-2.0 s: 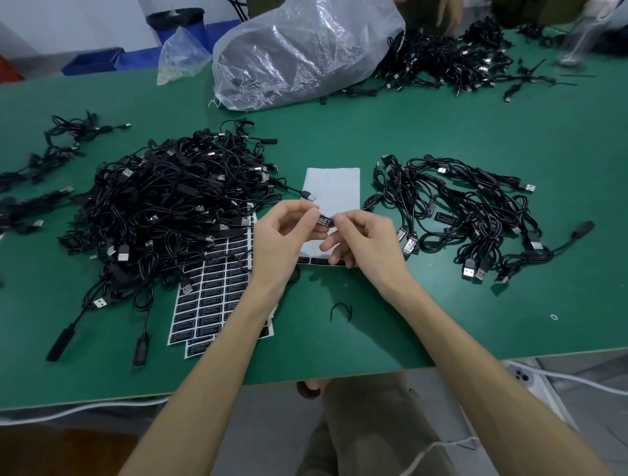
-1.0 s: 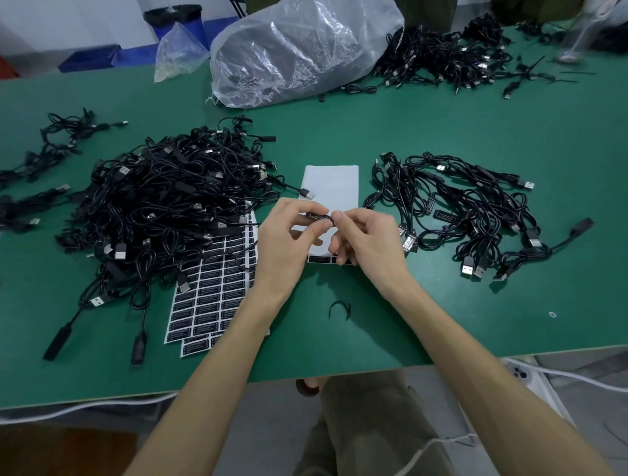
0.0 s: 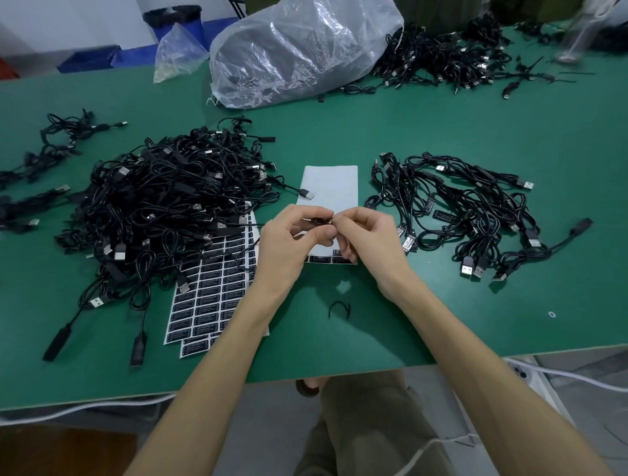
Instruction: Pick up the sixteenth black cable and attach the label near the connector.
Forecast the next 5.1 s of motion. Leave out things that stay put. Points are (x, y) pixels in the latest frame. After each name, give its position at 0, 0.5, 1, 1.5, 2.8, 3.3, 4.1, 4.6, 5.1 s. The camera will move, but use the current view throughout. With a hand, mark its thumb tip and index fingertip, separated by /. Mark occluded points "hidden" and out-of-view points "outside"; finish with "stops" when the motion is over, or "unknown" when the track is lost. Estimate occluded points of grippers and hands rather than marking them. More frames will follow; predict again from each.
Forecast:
left hand: (333, 229)/(329, 214) (326, 223)/(320, 213) (323, 222)/(321, 212) (321, 221)/(321, 211) (322, 224)/(319, 213) (321, 222)/(322, 211) (308, 216)/(307, 210) (318, 222)/(321, 216) (322, 223)/(326, 216)
right hand: (337, 223)/(332, 231) (333, 213)/(331, 228) (331, 214)/(331, 221) (330, 213)/(330, 218) (331, 216)/(336, 229) (327, 218)/(337, 234) (355, 201)/(354, 221) (345, 216)/(334, 216) (335, 213)/(335, 216)

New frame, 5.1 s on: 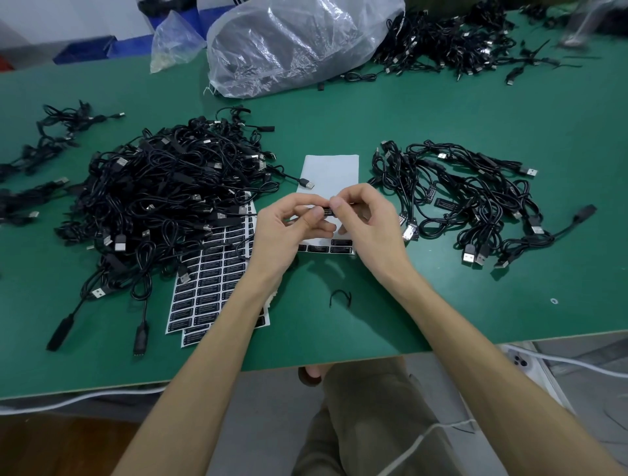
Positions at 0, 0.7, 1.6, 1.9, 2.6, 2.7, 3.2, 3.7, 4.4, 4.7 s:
black USB cable: (329, 211) (329, 211) (324, 199) (316, 198) (322, 203) stops
small black label: (328, 211) (326, 211) (321, 199) (314, 198) (320, 202) stops
left hand: (323, 212)/(326, 205) (330, 219)/(332, 203) (325, 205)/(323, 194) (320, 202)/(316, 195) stops
right hand: (335, 201)/(335, 204) (336, 209)/(333, 216) (332, 190)/(331, 201) (324, 196)/(325, 199) (330, 198)/(332, 193) stops

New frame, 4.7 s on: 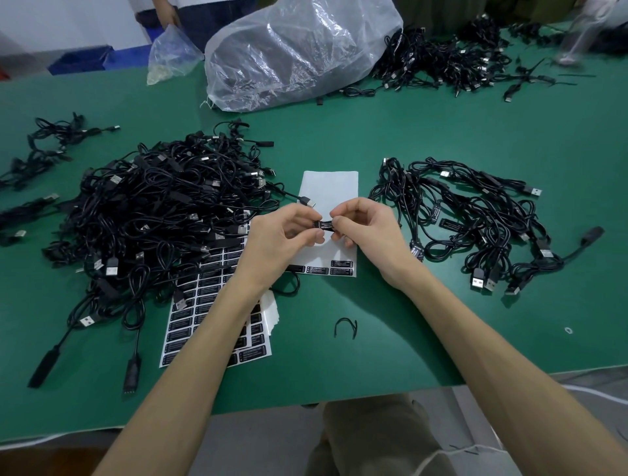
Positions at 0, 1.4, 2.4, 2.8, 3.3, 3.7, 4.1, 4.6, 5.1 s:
small black label: (326, 226) (321, 226) (318, 227) (316, 225) (316, 217) (315, 217) (317, 220) (317, 222) (320, 226)
left hand: (320, 234)/(318, 219) (322, 235)/(322, 222) (323, 236)/(322, 222) (320, 233)/(319, 221) (313, 223)/(312, 214) (316, 224)/(313, 212) (318, 228)/(317, 214) (319, 229)/(320, 214) (316, 234)/(320, 220)
right hand: (337, 223)/(335, 219) (332, 223)/(330, 219) (326, 223)/(331, 222) (324, 224)/(330, 226) (334, 217)/(324, 220) (326, 217)/(326, 218) (328, 217)/(332, 223) (330, 219)/(332, 218) (336, 224)/(331, 219)

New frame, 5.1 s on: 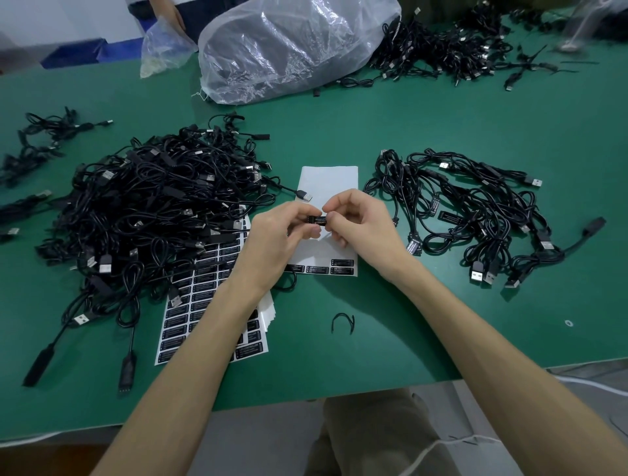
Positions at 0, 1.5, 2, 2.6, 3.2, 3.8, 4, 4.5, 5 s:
black USB cable: (318, 221) (315, 219) (316, 220) (316, 219) (314, 219) (316, 220) (319, 222) (363, 224) (410, 222)
small black label: (316, 220) (314, 218) (314, 218) (314, 217) (311, 218) (315, 221) (317, 222) (368, 234) (419, 246)
left hand: (312, 228)/(316, 214) (313, 228)/(314, 213) (313, 228)/(312, 212) (315, 227)/(315, 214) (314, 225)/(312, 219) (310, 222)/(306, 221) (311, 219)/(312, 221) (310, 222)/(316, 230) (264, 212)/(261, 185)
right hand: (332, 218)/(327, 213) (326, 217)/(323, 214) (327, 217)/(322, 215) (327, 217)/(323, 215) (322, 217)/(324, 211) (319, 216)/(317, 221) (322, 216)/(320, 224) (369, 197)/(359, 205) (330, 212)/(325, 209)

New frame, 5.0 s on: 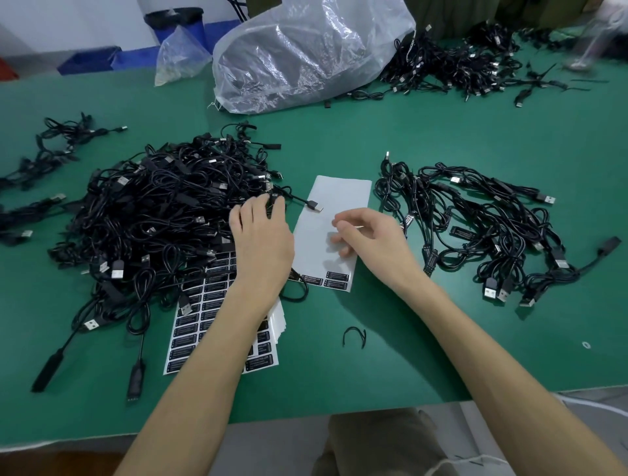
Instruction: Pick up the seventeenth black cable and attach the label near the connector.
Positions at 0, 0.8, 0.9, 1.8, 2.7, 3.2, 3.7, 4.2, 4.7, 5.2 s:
black USB cable: (272, 201) (329, 227) (331, 221) (327, 228) (353, 218) (359, 205) (340, 213) (340, 214) (341, 212) (338, 230)
small black label: (338, 276) (338, 276) (338, 276) (338, 276) (338, 276) (345, 241) (347, 238) (348, 240) (353, 238) (342, 219)
white label backing sheet: (330, 230) (330, 230) (330, 230) (330, 230) (330, 215) (334, 213) (328, 209) stops
left hand: (275, 222)/(274, 195) (316, 223)/(322, 214) (301, 214)/(315, 207) (305, 213)/(310, 210) (349, 266)/(346, 234) (342, 247)/(333, 233) (340, 245)/(327, 238) (334, 243)/(323, 239) (332, 242)/(321, 239) (326, 223)/(323, 228)
right hand: (342, 223)/(336, 221) (340, 227)/(334, 222) (350, 229)/(342, 218) (336, 229)/(333, 213) (358, 224)/(354, 218) (363, 213)/(359, 207) (343, 224)/(342, 217) (343, 226)/(343, 220) (346, 224)/(345, 220) (333, 238)/(336, 233)

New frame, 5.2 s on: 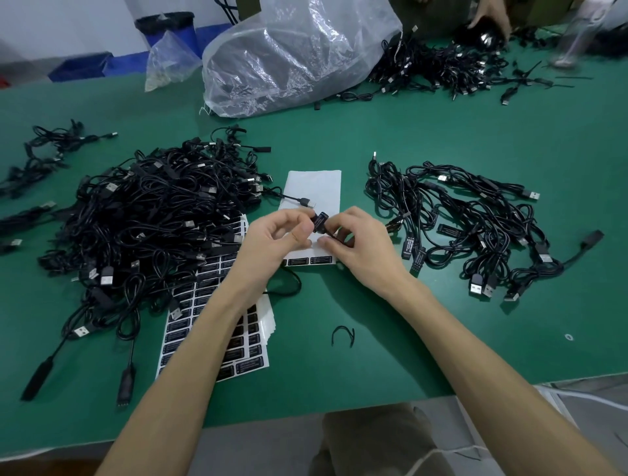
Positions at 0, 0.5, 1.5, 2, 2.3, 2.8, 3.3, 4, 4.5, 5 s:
black USB cable: (326, 231) (316, 227) (321, 245) (319, 247) (317, 243) (317, 233) (318, 231) (316, 240) (324, 239) (320, 234)
small black label: (320, 221) (323, 219) (327, 226) (330, 223) (327, 225) (333, 221) (327, 222) (315, 230) (325, 220) (315, 227)
left hand: (313, 225)/(311, 229) (311, 225)/(314, 227) (313, 229)/(321, 230) (308, 236)/(309, 229) (305, 235)/(303, 228) (307, 226)/(307, 220) (308, 220)/(318, 219) (314, 230)/(310, 229) (318, 235)/(321, 218) (312, 228)/(319, 222)
right hand: (322, 239)/(324, 234) (322, 225)/(323, 218) (328, 229)/(334, 220) (332, 225)/(331, 215) (324, 238)/(324, 216) (325, 232)/(329, 206) (325, 237)/(328, 209) (320, 234)/(322, 236) (337, 221)/(335, 222) (327, 229)/(325, 231)

